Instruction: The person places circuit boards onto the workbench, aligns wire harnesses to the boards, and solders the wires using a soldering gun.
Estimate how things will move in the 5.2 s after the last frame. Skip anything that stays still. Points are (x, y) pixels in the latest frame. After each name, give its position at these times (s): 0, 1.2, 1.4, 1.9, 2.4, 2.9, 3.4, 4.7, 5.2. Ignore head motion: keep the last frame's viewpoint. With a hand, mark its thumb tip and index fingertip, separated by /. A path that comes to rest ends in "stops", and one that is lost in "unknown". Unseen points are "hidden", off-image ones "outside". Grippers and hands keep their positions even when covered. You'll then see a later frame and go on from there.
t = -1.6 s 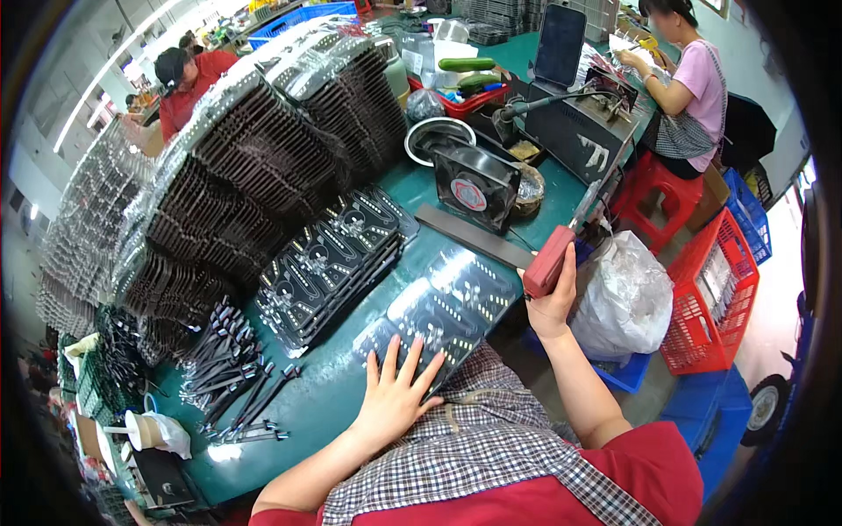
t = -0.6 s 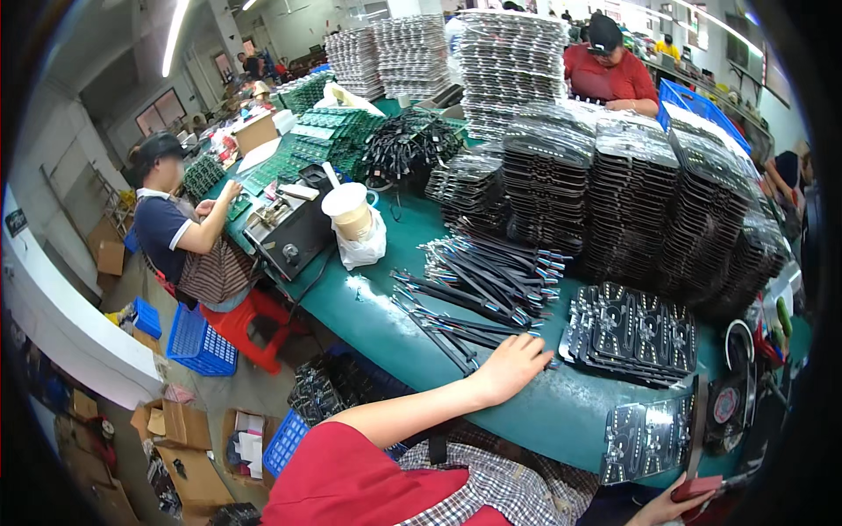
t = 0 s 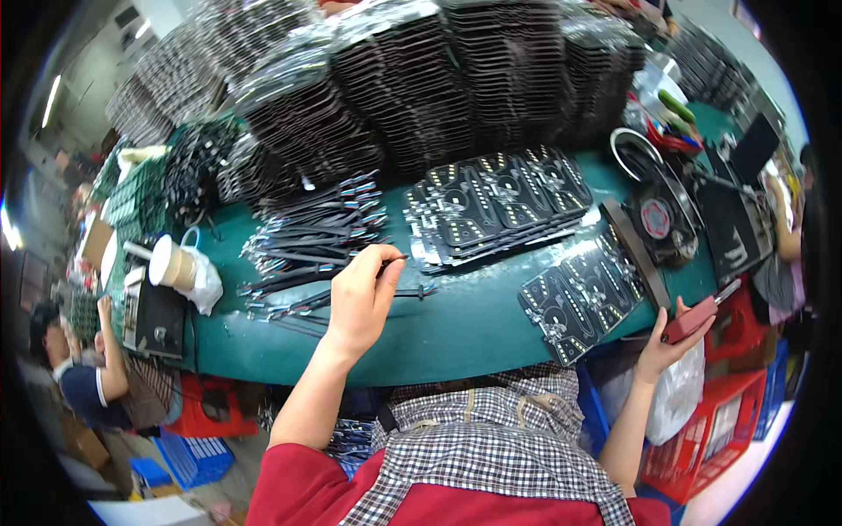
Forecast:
red soldering gun: (689, 320) (613, 432) (609, 430) (601, 428) (603, 432) (597, 430) (599, 436) (597, 442) (592, 437)
black wire harness: (331, 289) (465, 350) (463, 352) (463, 351) (465, 355) (466, 355) (466, 358) (469, 361) (471, 364)
left hand: (402, 267)/(401, 261) (508, 358)/(534, 334) (506, 355)/(531, 331) (507, 353)/(530, 331) (508, 352)/(530, 329) (509, 352)/(533, 330) (509, 356)/(533, 332) (524, 357)/(538, 341) (521, 359)/(539, 340)
right hand: (668, 309)/(712, 313) (580, 448)/(599, 409) (576, 450)/(594, 410) (570, 449)/(589, 411) (567, 452)/(586, 415) (564, 452)/(581, 418) (563, 456)/(577, 425) (562, 459)/(573, 434) (558, 455)/(579, 424)

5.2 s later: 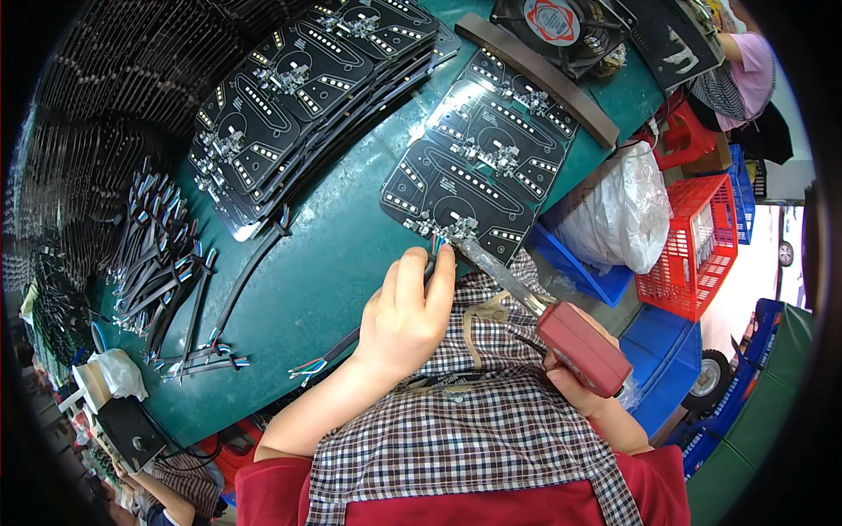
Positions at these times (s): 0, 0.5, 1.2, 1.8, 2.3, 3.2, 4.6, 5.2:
red soldering gun: (574, 339) (611, 326) (622, 289) (614, 275) (606, 270) (618, 259) (615, 275) (604, 284)
black wire harness: (363, 329) (378, 323) (398, 314) stops
black wire harness: (241, 277) (241, 277) (322, 285) (392, 269) (394, 271) (406, 269) (462, 206) (465, 196)
left hand: (433, 279)/(444, 248) (417, 281)/(413, 242) (367, 227)/(390, 192) (455, 222)/(473, 176) (464, 218)/(474, 172) (459, 227)/(471, 176) (463, 228)/(478, 179) (469, 217)/(480, 176)
right hand: (539, 376)/(550, 326) (581, 371)/(575, 310) (599, 333)/(584, 282) (586, 314)/(586, 250) (579, 311)/(575, 254) (601, 303)/(587, 253) (586, 315)/(582, 261) (569, 324)/(572, 273)

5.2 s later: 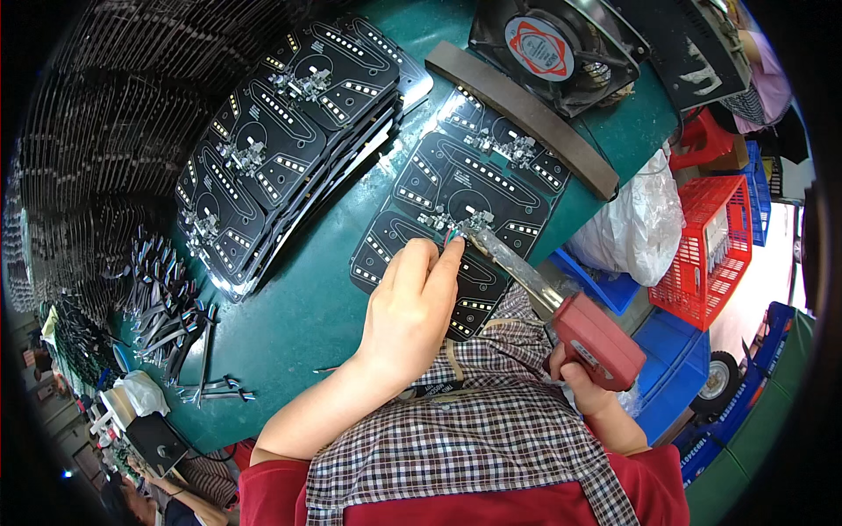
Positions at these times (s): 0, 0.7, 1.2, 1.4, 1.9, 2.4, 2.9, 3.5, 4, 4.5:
red soldering gun: (588, 333) (581, 343) (597, 342) (591, 334) (587, 328) (593, 323) (584, 324) (629, 296) (636, 294) (643, 291)
black wire harness: (443, 250) (441, 260) (446, 260) (439, 259) (444, 248) (443, 246) (442, 247) (424, 285) (408, 317) (408, 317)
black wire harness: (205, 354) (205, 354) (205, 354) (205, 354) (205, 354) (205, 354) (205, 354) (205, 354) (201, 357) (212, 324)
left hand: (444, 278)/(454, 239) (441, 286)/(454, 239) (442, 285)/(452, 240) (438, 284)/(447, 235) (439, 285)/(445, 236) (439, 286)/(445, 235) (437, 286)/(443, 233) (406, 296)/(398, 260) (222, 320)/(206, 316) (259, 297)/(252, 275)
right hand: (546, 372)/(558, 317) (542, 372)/(547, 338) (560, 382)/(576, 310) (552, 378)/(565, 308) (545, 369)/(558, 309) (560, 368)/(567, 295) (541, 364)/(553, 304) (610, 334)/(605, 289) unknown

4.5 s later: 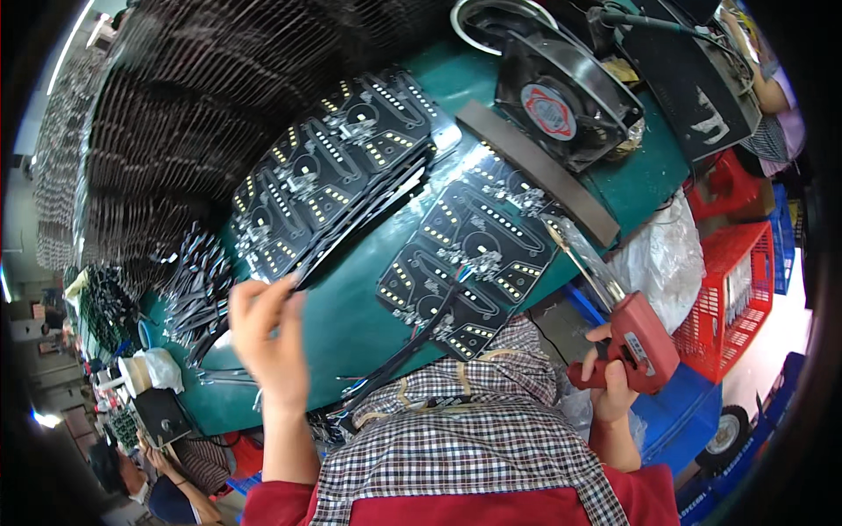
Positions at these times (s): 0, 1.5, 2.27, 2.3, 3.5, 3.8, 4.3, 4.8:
red soldering gun: (638, 334) (626, 306) (630, 305) (630, 306) (618, 326) (624, 327) (617, 326) (614, 329)
black wire harness: (250, 316) (409, 297) (409, 296) (409, 297) (411, 306) (410, 312) (411, 304) (414, 305)
left hand: (295, 301)/(292, 281) (494, 246)/(503, 213) (494, 250)/(503, 214) (495, 250)/(503, 214) (498, 248)/(506, 214) stops
right hand: (613, 365)/(619, 312) (600, 344)/(597, 304) (604, 345)/(601, 298) (601, 348)/(597, 300) (580, 360)/(595, 307) (584, 356)/(595, 308) (581, 358)/(593, 305) (577, 360)/(593, 309)

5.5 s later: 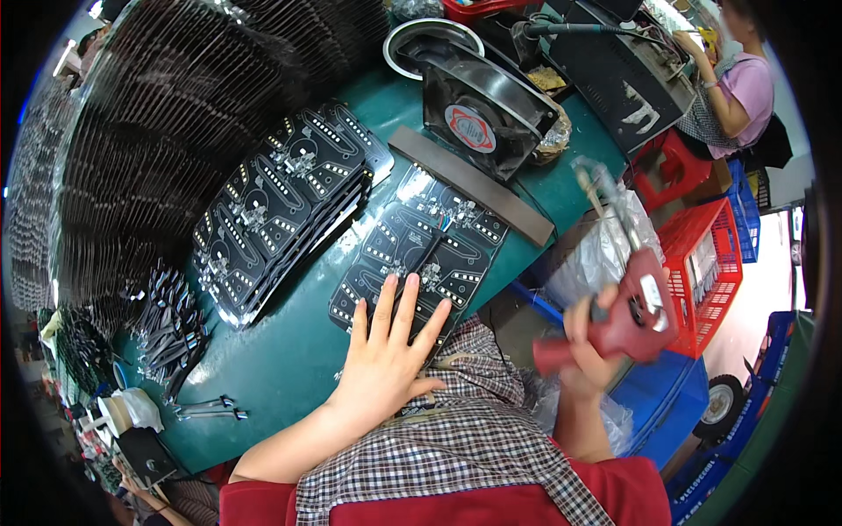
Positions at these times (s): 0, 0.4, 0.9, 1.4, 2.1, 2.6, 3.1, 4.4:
red soldering gun: (638, 300) (578, 225) (592, 212) (590, 210) (583, 226) (576, 233) stops
black circuit board panel: (418, 259) (413, 272) (280, 484) (292, 435) hidden hidden hidden hidden
black circuit board panel: (270, 210) (270, 210) (270, 210) (270, 210) (270, 210) (279, 203) (376, 300) (386, 275)
left hand: (433, 370)/(442, 296) (407, 343)/(434, 302) (260, 521)/(261, 518) (309, 455)/(292, 454) (283, 322)/(243, 289) (289, 261)/(257, 229) (391, 373)/(377, 352) (296, 259)/(283, 211)
right hand: (564, 340)/(627, 275) (534, 232)/(605, 214) (547, 201)/(617, 194) (551, 199)/(613, 191) (544, 226)/(608, 212) (537, 233)/(604, 219) stops

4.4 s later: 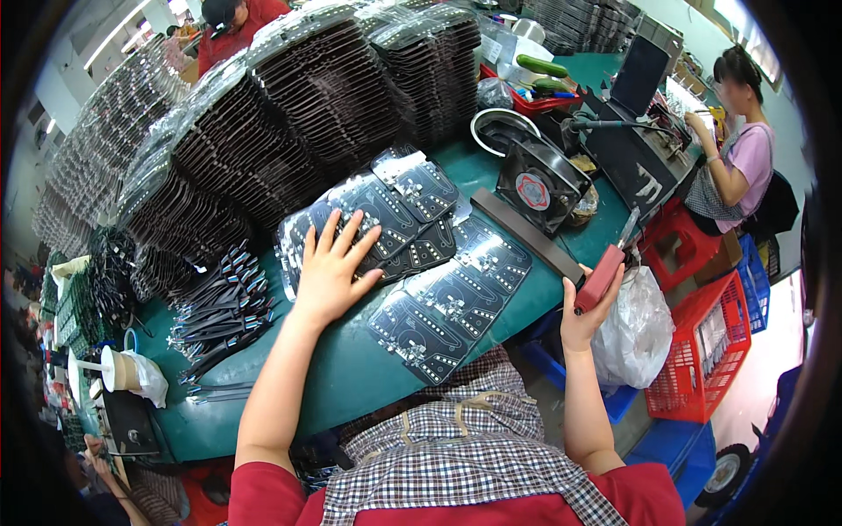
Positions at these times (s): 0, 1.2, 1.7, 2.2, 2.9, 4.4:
red soldering gun: (600, 277) (599, 277) (603, 277) (609, 277) (639, 328) (528, 336)
black circuit board panel: (450, 300) (450, 300) (462, 287) (463, 279) (466, 295) (466, 295)
black wire harness: hidden hidden hidden hidden (226, 365) (439, 389)
left hand: (376, 275)/(377, 231) (410, 279)/(414, 249) (482, 357)/(489, 304) (511, 351)/(513, 295) (253, 357)/(246, 341) (454, 388)/(454, 389)
right hand: (567, 282)/(620, 264) (569, 281)/(622, 264) (566, 282)/(625, 264) (577, 277)/(628, 263) (612, 327)/(635, 314) (463, 376)/(491, 334)

